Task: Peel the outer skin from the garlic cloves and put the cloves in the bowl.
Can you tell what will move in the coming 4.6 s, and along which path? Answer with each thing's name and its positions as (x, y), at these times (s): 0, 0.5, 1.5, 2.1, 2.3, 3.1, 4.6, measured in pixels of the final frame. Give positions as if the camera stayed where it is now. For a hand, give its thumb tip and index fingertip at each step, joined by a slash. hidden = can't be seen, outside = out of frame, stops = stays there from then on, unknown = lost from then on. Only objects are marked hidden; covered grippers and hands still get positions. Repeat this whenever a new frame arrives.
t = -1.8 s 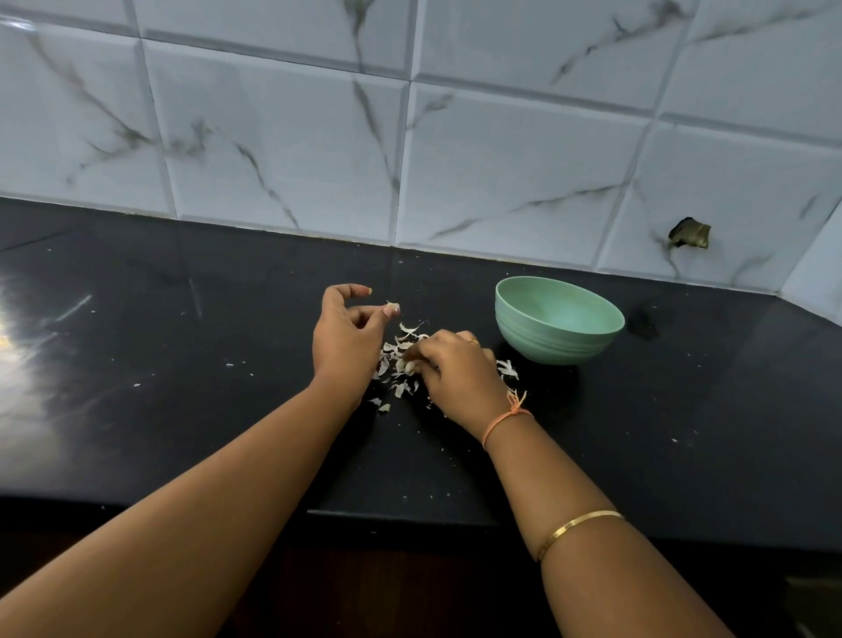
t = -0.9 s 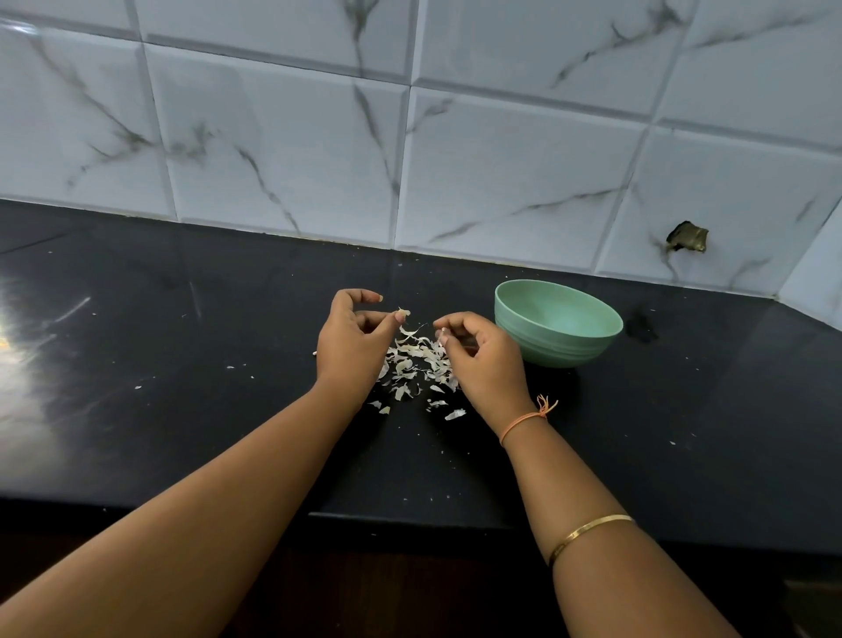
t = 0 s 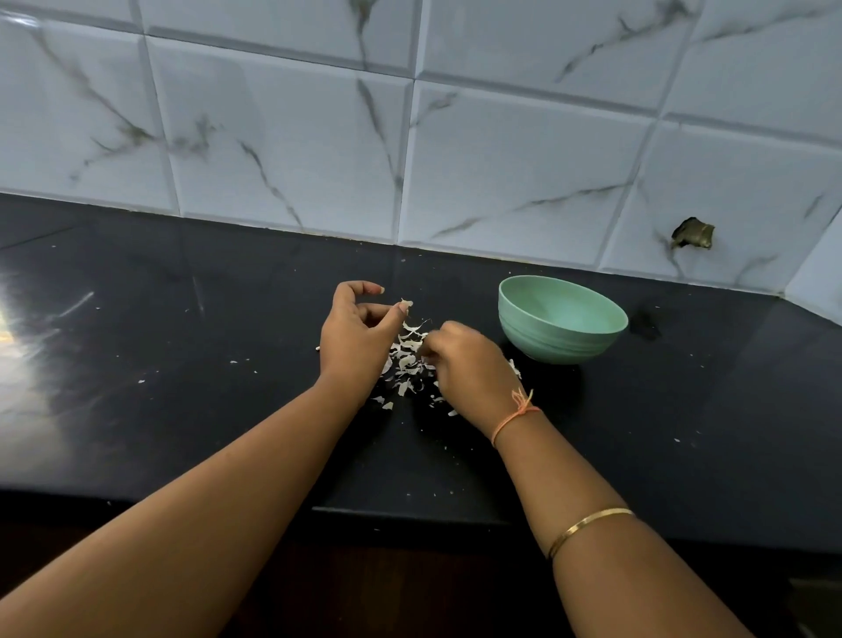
left hand: (406, 298)/(381, 288) (399, 305)/(385, 291) (433, 324)/(406, 302) (422, 330)/(390, 304) (409, 321)/(378, 301) (436, 324)/(402, 297) (426, 320)/(390, 303)
right hand: (438, 346)/(424, 347) (442, 361)/(428, 365) (442, 334)/(436, 328) (433, 336)/(428, 331) (440, 324)/(439, 316) (437, 331)/(438, 324) (450, 323)/(441, 315)

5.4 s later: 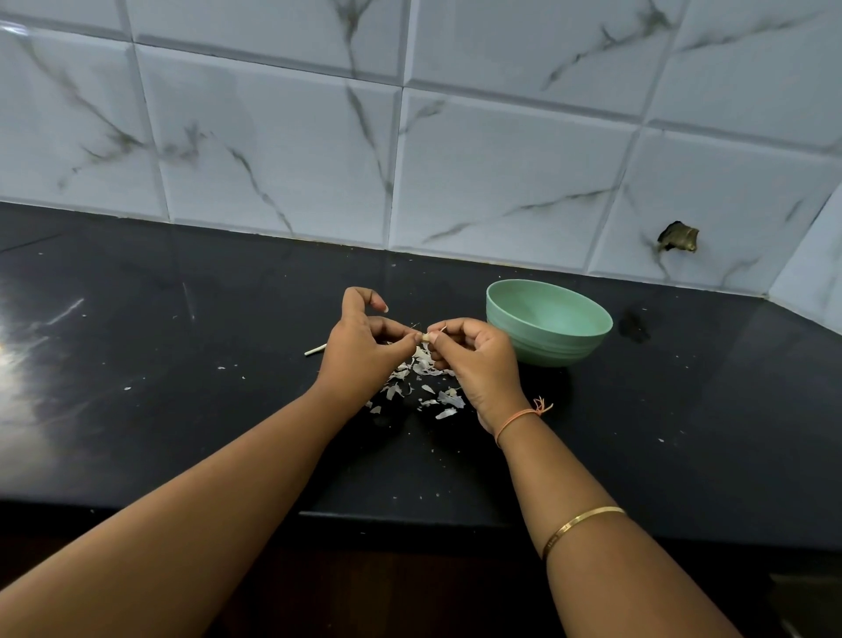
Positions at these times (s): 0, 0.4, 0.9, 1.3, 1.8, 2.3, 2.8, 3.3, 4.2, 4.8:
left hand: (418, 332)/(385, 308) (413, 330)/(380, 307) (406, 327)/(372, 308) (394, 333)/(379, 308) (420, 331)/(388, 305) (417, 331)/(384, 305) (420, 330)/(382, 307) (417, 335)/(384, 308) (423, 332)/(387, 313) (419, 326)/(383, 309)

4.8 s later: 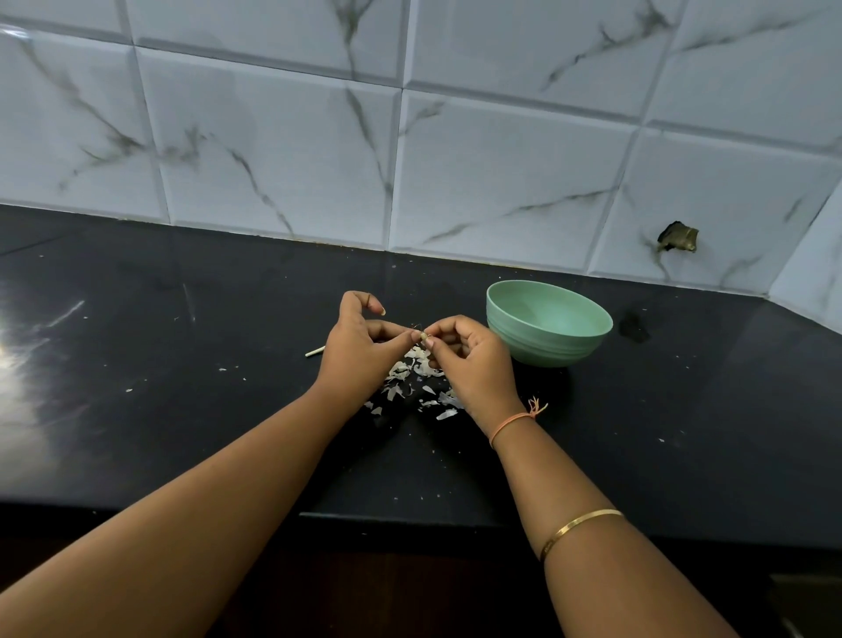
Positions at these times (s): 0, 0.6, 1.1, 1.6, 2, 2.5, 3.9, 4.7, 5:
small garlic clove: (424, 338) (425, 335) (430, 329) (422, 338) (421, 341) (437, 327) (426, 333) (433, 338) (433, 339)
left hand: (420, 327)/(383, 310) (410, 333)/(379, 314) (413, 329)/(383, 312) (416, 330)/(384, 312) (415, 333)/(382, 313) (415, 330)/(381, 313) (427, 338)/(393, 317) (402, 323)/(375, 311) (409, 325)/(380, 308)
right hand: (425, 339)/(422, 336) (425, 335)/(424, 327) (428, 332)/(424, 320) (416, 342)/(420, 337) (418, 345)/(418, 337) (439, 328)/(432, 312) (427, 336)/(429, 329) (431, 339)/(431, 324) (429, 344)/(427, 331)

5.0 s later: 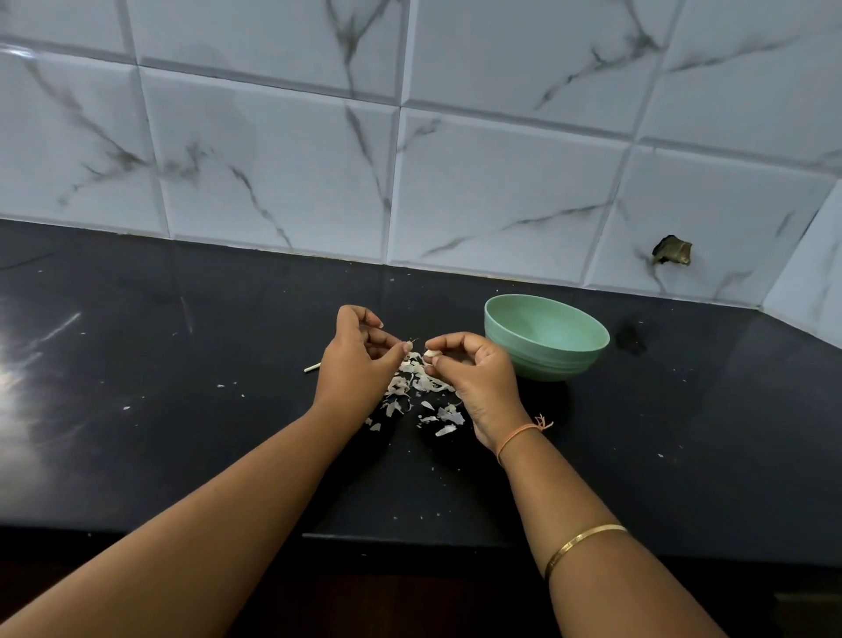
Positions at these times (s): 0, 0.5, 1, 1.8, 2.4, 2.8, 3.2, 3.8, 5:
small garlic clove: (432, 354) (427, 351) (494, 286) hidden hidden hidden hidden hidden hidden
left hand: (408, 340)/(379, 323) (406, 338)/(387, 319) (389, 318)/(366, 309) (371, 326)/(356, 312) (364, 329)/(355, 312) (367, 327)/(355, 312) (366, 330)/(357, 313) (359, 326)/(348, 311) (360, 329)/(348, 312)
right hand: (428, 358)/(426, 346) (424, 357)/(424, 346) (501, 285)/(498, 272) (441, 335)/(417, 336) (453, 348)/(439, 343) (456, 342)/(436, 331) (401, 375)/(380, 363) (435, 357)/(413, 355) (405, 365)/(396, 360)

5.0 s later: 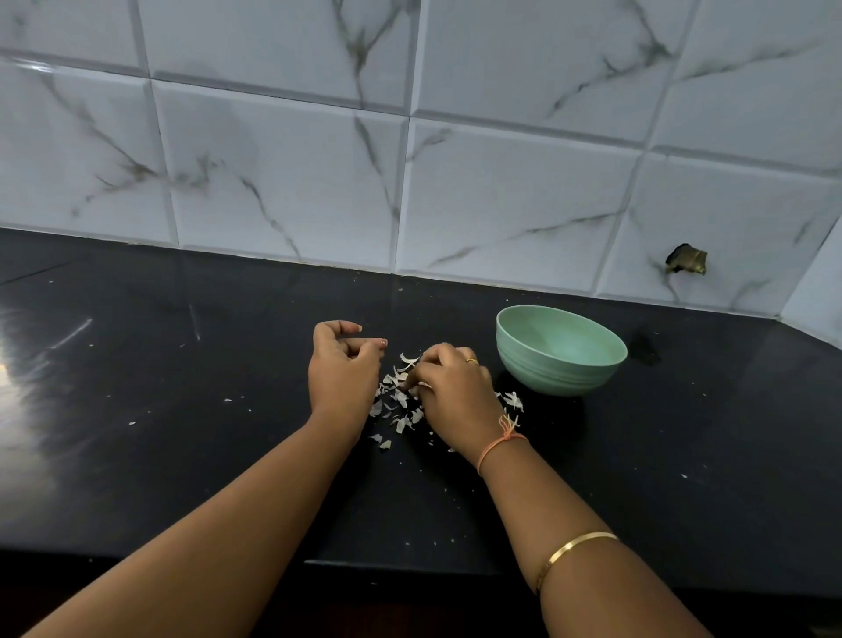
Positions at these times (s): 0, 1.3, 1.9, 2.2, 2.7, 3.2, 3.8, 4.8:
small garlic clove: hidden hidden hidden (436, 351) (424, 355) (427, 360) (424, 365) (421, 366)
left hand: (370, 342)/(358, 324) (376, 340)/(362, 323) (381, 342)/(369, 326) (420, 352)/(402, 336) (421, 351)/(397, 329) (423, 353)/(395, 330) (420, 358)/(386, 332) (417, 360)/(380, 336)
right hand: (415, 378)/(406, 374) (435, 361)/(414, 355) (427, 387)/(412, 385) (440, 350)/(434, 347) (428, 357)/(424, 351) (433, 362)/(426, 355) (431, 368)/(422, 364) (423, 367)/(419, 361)

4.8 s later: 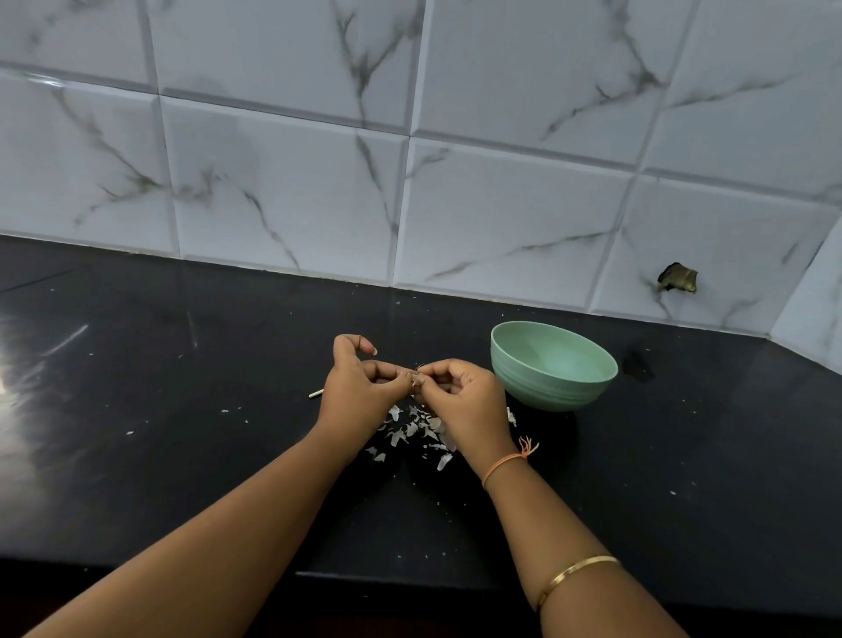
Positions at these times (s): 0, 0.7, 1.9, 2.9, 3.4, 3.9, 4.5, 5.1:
small garlic clove: (416, 380) (431, 370) (429, 375) (426, 376) (416, 376) (418, 380) (415, 379) (431, 365)
right hand: (418, 381)/(414, 375) (433, 369)/(433, 365) (433, 375)/(427, 369) (424, 377)/(425, 372) (412, 381)/(417, 356) (415, 381)/(417, 376) (415, 382)/(412, 374) (430, 368)/(426, 364)

